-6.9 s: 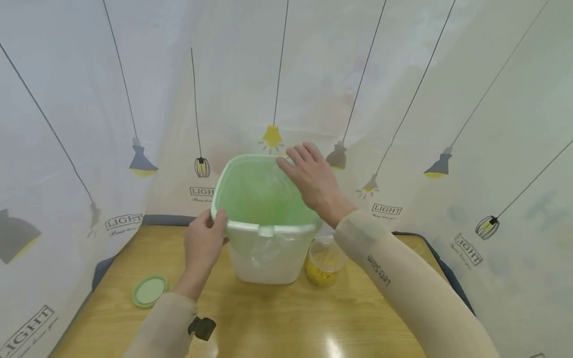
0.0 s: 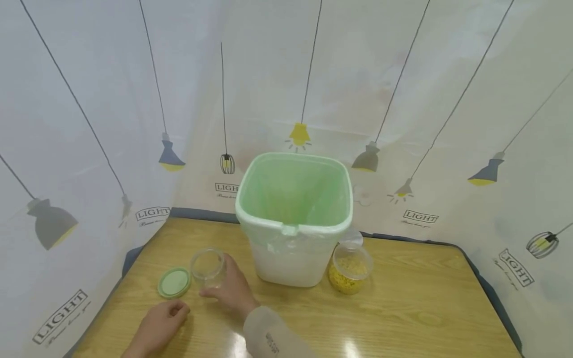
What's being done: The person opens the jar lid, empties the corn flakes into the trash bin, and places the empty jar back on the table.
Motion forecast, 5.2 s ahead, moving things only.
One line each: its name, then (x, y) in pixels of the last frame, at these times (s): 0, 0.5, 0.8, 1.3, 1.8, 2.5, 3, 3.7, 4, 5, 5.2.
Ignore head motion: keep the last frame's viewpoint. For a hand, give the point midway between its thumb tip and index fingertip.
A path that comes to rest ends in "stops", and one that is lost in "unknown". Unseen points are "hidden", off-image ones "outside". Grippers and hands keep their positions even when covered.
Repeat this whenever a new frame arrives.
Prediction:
clear jar of corn flakes: (349, 271) (349, 271) (349, 271) (349, 271) (349, 271) (349, 271) (349, 269) (348, 268) (349, 269) (348, 307) (340, 315)
clear plastic lid: (353, 261) (353, 261) (353, 261) (353, 261) (353, 261) (353, 261) (352, 260) (352, 259) (351, 261) (351, 296) (343, 305)
left hand: (196, 303) (205, 306) (218, 310) (251, 304) (278, 301) (301, 306) (306, 308) (303, 310) (303, 310) (299, 302) (299, 297)
right hand: (214, 267) (232, 276) (245, 288) (283, 300) (329, 301) (370, 266) (357, 262) (351, 263) (350, 264) (350, 295) (342, 302)

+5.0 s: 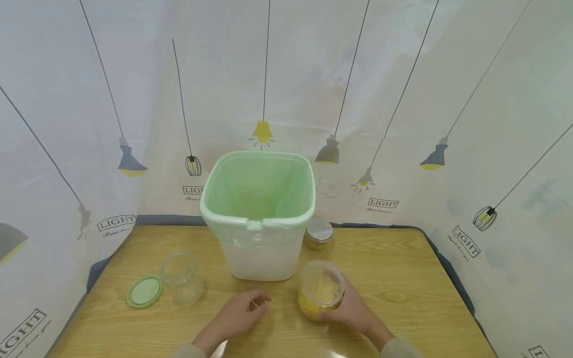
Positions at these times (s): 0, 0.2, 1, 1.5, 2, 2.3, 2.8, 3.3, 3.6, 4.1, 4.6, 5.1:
clear jar of corn flakes: (319, 294) (311, 303) (284, 321) stops
clear plastic lid: (321, 283) (314, 293) (283, 314) stops
left hand: (272, 295) (271, 290) (293, 314) (300, 315) (302, 307) (302, 305) (301, 311) (301, 312) (296, 316) (296, 313) (294, 315) (298, 312)
right hand: (321, 283) (313, 291) (281, 308) (278, 306) stops

